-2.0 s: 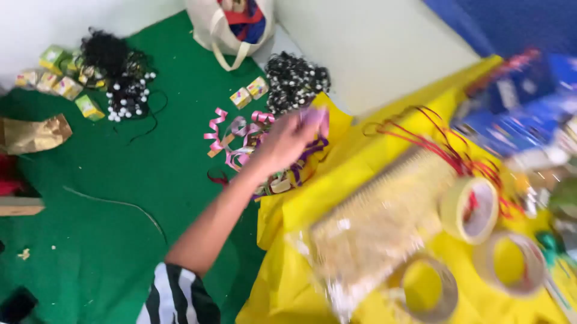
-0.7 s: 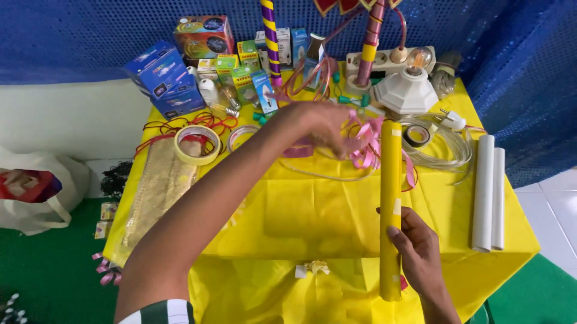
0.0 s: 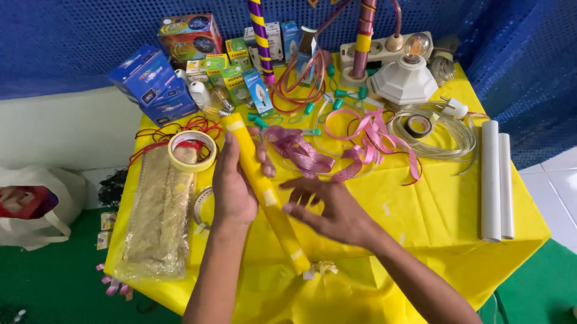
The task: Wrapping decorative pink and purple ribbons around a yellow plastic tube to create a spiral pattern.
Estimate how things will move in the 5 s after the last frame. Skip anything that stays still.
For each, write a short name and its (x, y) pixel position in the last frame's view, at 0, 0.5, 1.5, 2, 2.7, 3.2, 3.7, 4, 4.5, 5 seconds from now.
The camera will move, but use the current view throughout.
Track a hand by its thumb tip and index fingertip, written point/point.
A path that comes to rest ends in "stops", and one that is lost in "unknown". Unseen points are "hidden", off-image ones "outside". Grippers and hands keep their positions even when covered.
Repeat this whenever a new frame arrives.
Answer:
yellow tube: (265, 193) (238, 207) (171, 179) (152, 182) (293, 213) (281, 219) (289, 233) (305, 248) (326, 238) (330, 233)
pink glitter ribbon: (299, 151) (294, 146) (350, 107) (323, 136) (347, 228) (353, 231) (346, 235) (367, 235) (389, 238) (387, 237)
left hand: (228, 135)/(255, 131) (210, 152)/(239, 147) (171, 122)/(167, 130) (159, 135)/(160, 131) (342, 228)/(320, 211) (331, 229)/(313, 214) (332, 230)/(326, 210) (331, 220)/(331, 223) (341, 226)/(339, 235) (346, 228)/(352, 236)
right hand: (286, 209)/(281, 186) (304, 130)/(308, 129) (414, 89)/(422, 111) (469, 121)/(464, 126) (338, 236)/(347, 235) (367, 226)/(376, 230) (355, 230)/(356, 220) (359, 227)/(362, 227) (354, 225)/(361, 205) (352, 231)/(355, 219)

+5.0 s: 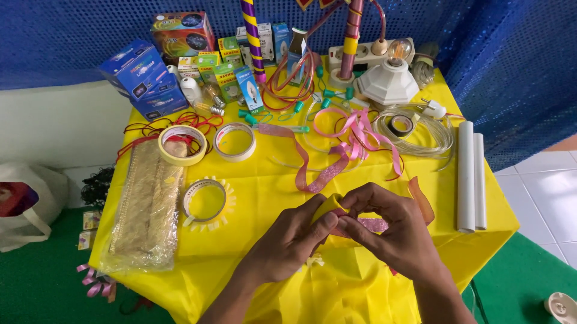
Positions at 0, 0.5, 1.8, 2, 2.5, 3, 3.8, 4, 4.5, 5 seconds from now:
yellow tube: (320, 223) (322, 220) (323, 215) (322, 214) (321, 215) (315, 212) (297, 237) (303, 237) stops
pink glitter ribbon: (373, 225) (374, 226) (409, 220) (409, 220) (405, 222) (397, 223) (321, 230) (331, 229) (334, 226) (325, 226)
left hand: (335, 217)/(340, 226) (340, 215)/(342, 225) (340, 213)/(336, 223) (339, 210)/(332, 219) (337, 212)/(328, 221) (327, 210)/(326, 169) (309, 234)/(313, 225) (313, 237)/(313, 234) (318, 240)/(317, 232) (317, 238)/(325, 238)
right hand: (341, 221)/(344, 211) (344, 212)/(346, 212) (344, 209)/(344, 208) (350, 208)/(345, 207) (342, 205)/(342, 206) (340, 202)/(339, 202) (188, 185)/(192, 182) (213, 172)/(205, 169) (223, 189)/(226, 172) (199, 183)/(202, 185)

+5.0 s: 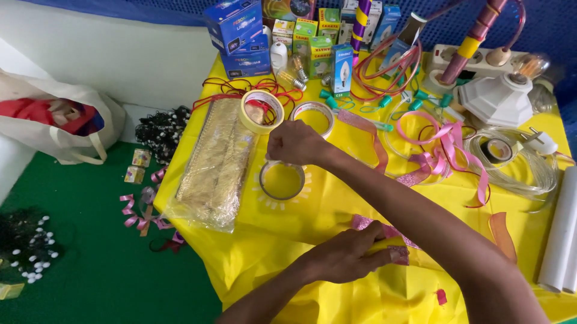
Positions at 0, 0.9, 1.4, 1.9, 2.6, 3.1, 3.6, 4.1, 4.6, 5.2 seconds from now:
yellow tube: (380, 245) (384, 231) (391, 233) (393, 230) (368, 235) (409, 228) (400, 221) (405, 228) (412, 231) (415, 234)
pink glitter ribbon: (408, 239) (451, 248) (437, 249) (439, 248) (523, 276) (530, 278) (514, 273) (523, 279) (530, 278) (536, 282)
left hand: (401, 251)/(399, 251) (402, 241)/(387, 229) (413, 239)/(385, 230) (425, 234)/(401, 207) (427, 228)/(406, 210) (436, 229)/(422, 174) (419, 226)/(404, 211) (429, 232)/(415, 218) (433, 236)/(431, 224) (437, 235)/(439, 233)
right hand: (271, 154)/(274, 157) (420, 237)/(416, 232) (434, 233)/(424, 229) (424, 225)/(433, 215) (432, 220)/(460, 216) (464, 212)/(472, 212) (438, 213)/(465, 212) (442, 230)/(451, 210) (437, 225)/(456, 220) (449, 245)/(454, 224)

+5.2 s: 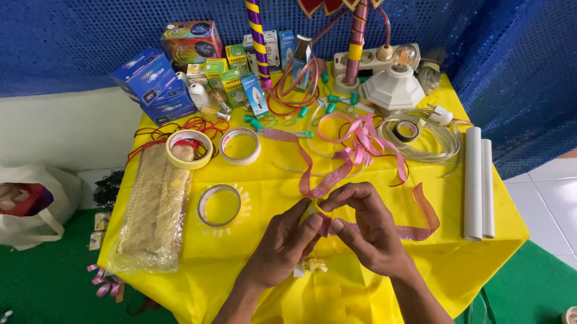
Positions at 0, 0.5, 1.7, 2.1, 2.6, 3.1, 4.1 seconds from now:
yellow tube: (308, 221) (310, 225) (308, 230) (309, 231) (302, 250) (312, 240) (303, 248)
left hand: (320, 216)/(333, 215) (327, 220)/(324, 198) (321, 224)/(319, 230) (320, 222)/(313, 239) (312, 223)/(329, 238) (315, 235)/(322, 228) (297, 239)/(306, 225)
right hand: (336, 223)/(338, 203) (335, 220)/(337, 200) (323, 229)/(331, 228) (326, 231)/(335, 221) (323, 232)/(331, 230) (322, 233)/(322, 214) (310, 235)/(323, 238)

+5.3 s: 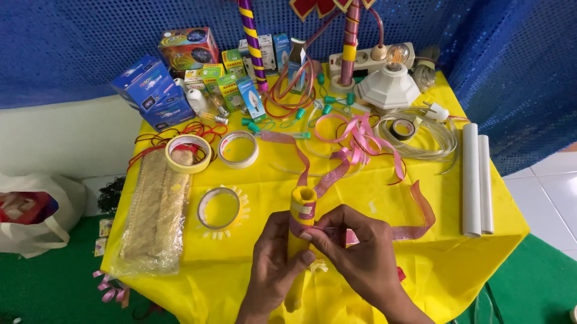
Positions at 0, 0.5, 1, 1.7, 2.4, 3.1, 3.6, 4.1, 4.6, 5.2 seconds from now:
yellow tube: (298, 247) (294, 247) (298, 246) (302, 240) (301, 239) (300, 237) (302, 235) (301, 231) (303, 228) (296, 224)
pink glitter ribbon: (353, 237) (346, 238) (345, 238) (345, 239) (344, 237) (319, 235) (305, 233) (302, 233) (302, 226) (294, 221)
left hand: (311, 251)/(303, 224) (297, 245)/(297, 214) (311, 249)/(299, 228) (314, 248)/(302, 230) (310, 246)/(300, 227) (310, 245)/(304, 234) (312, 251)/(301, 229) (295, 244)/(300, 232) (300, 248)/(302, 227) (301, 247)/(298, 225)
right hand: (303, 233)/(315, 234) (311, 234)/(319, 238) (304, 232)/(315, 237) (307, 232)/(321, 239) (305, 233)/(318, 240) (306, 234)/(319, 243) (306, 233)/(323, 241) (308, 236)/(324, 241) stops

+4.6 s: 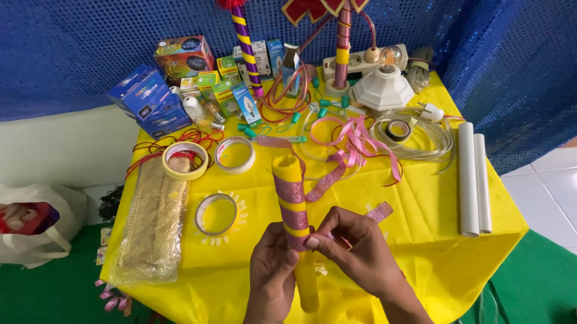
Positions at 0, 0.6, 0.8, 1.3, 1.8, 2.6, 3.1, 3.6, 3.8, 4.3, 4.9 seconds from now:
yellow tube: (298, 232) (290, 228) (293, 226) (292, 223) (290, 218) (291, 218) (290, 216) (288, 217) (289, 218) (284, 220) (275, 220)
pink glitter ribbon: (297, 229) (289, 225) (292, 221) (289, 216) (288, 213) (287, 209) (288, 214) (286, 215) (286, 214) (275, 210) (265, 208)
left hand: (295, 252)/(297, 231) (296, 251)/(293, 228) (299, 249)/(297, 230) (299, 248)/(301, 237) (305, 241)/(300, 232) (299, 248)/(302, 235) (306, 251)/(301, 238) (317, 249)/(302, 243) (309, 250)/(303, 223) (314, 254)/(297, 217) (311, 255)/(293, 218)

